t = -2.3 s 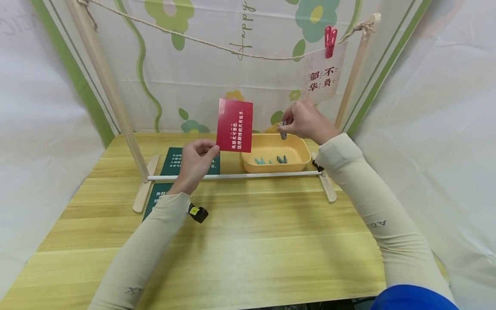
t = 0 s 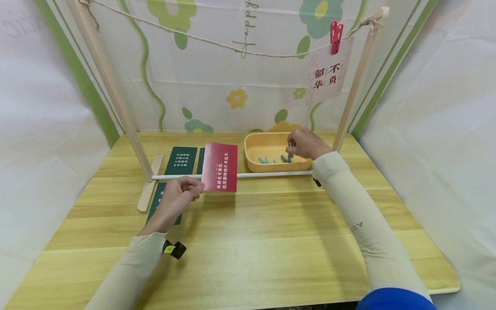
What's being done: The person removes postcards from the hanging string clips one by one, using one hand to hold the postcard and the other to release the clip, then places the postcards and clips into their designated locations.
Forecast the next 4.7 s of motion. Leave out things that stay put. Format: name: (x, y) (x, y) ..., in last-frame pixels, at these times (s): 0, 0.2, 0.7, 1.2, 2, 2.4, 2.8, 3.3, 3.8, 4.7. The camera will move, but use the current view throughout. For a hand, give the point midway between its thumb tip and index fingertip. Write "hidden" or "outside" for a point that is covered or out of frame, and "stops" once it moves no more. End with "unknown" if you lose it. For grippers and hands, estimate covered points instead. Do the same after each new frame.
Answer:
red postcard: (220, 167) (219, 175) (213, 199) (210, 205) (204, 201) stops
left hand: (200, 187) (198, 196) (191, 219) (190, 223) (185, 221) (192, 216) (197, 209) (200, 204) (204, 194) (210, 182)
right hand: (288, 151) (288, 152) (286, 153) (285, 153) (286, 158) (286, 152) (285, 146) (287, 139) (287, 137) (281, 134)

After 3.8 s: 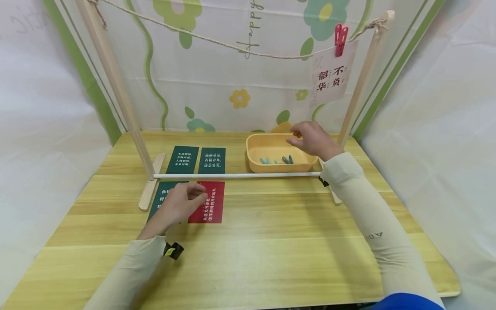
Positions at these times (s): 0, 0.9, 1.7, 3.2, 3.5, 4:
left hand: (206, 194) (212, 181) (220, 170) (259, 143) (267, 137) (275, 130)
right hand: (290, 138) (284, 135) (289, 129) (305, 101) (312, 92) (321, 76)

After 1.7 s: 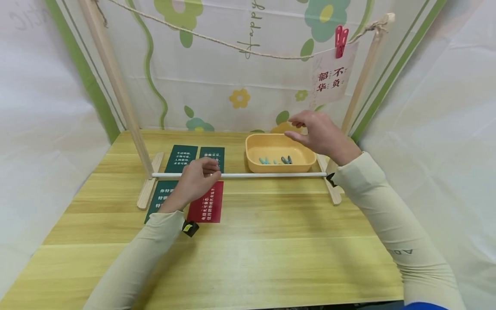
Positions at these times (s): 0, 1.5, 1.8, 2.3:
left hand: (219, 169) (258, 143) (267, 137) (274, 130)
right hand: (288, 129) (305, 101) (312, 92) (322, 77)

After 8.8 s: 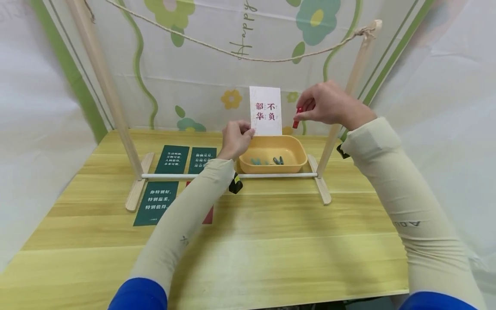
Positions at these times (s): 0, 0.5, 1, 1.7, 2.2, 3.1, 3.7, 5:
white postcard with red characters: hidden (264, 119) (263, 128) (262, 139) (256, 148) (252, 169) (250, 181) (241, 201)
red clothespin: hidden (295, 125) (293, 131) (292, 137) (289, 140) (285, 146) (283, 150) (278, 154)

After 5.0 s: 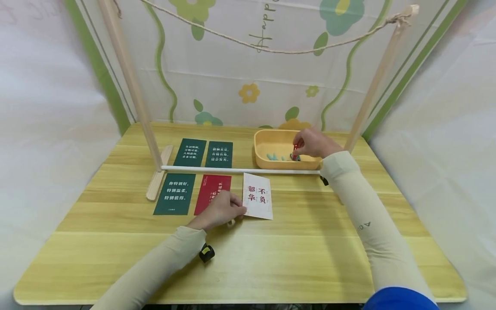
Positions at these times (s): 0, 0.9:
red clothespin: (296, 151) (279, 157)

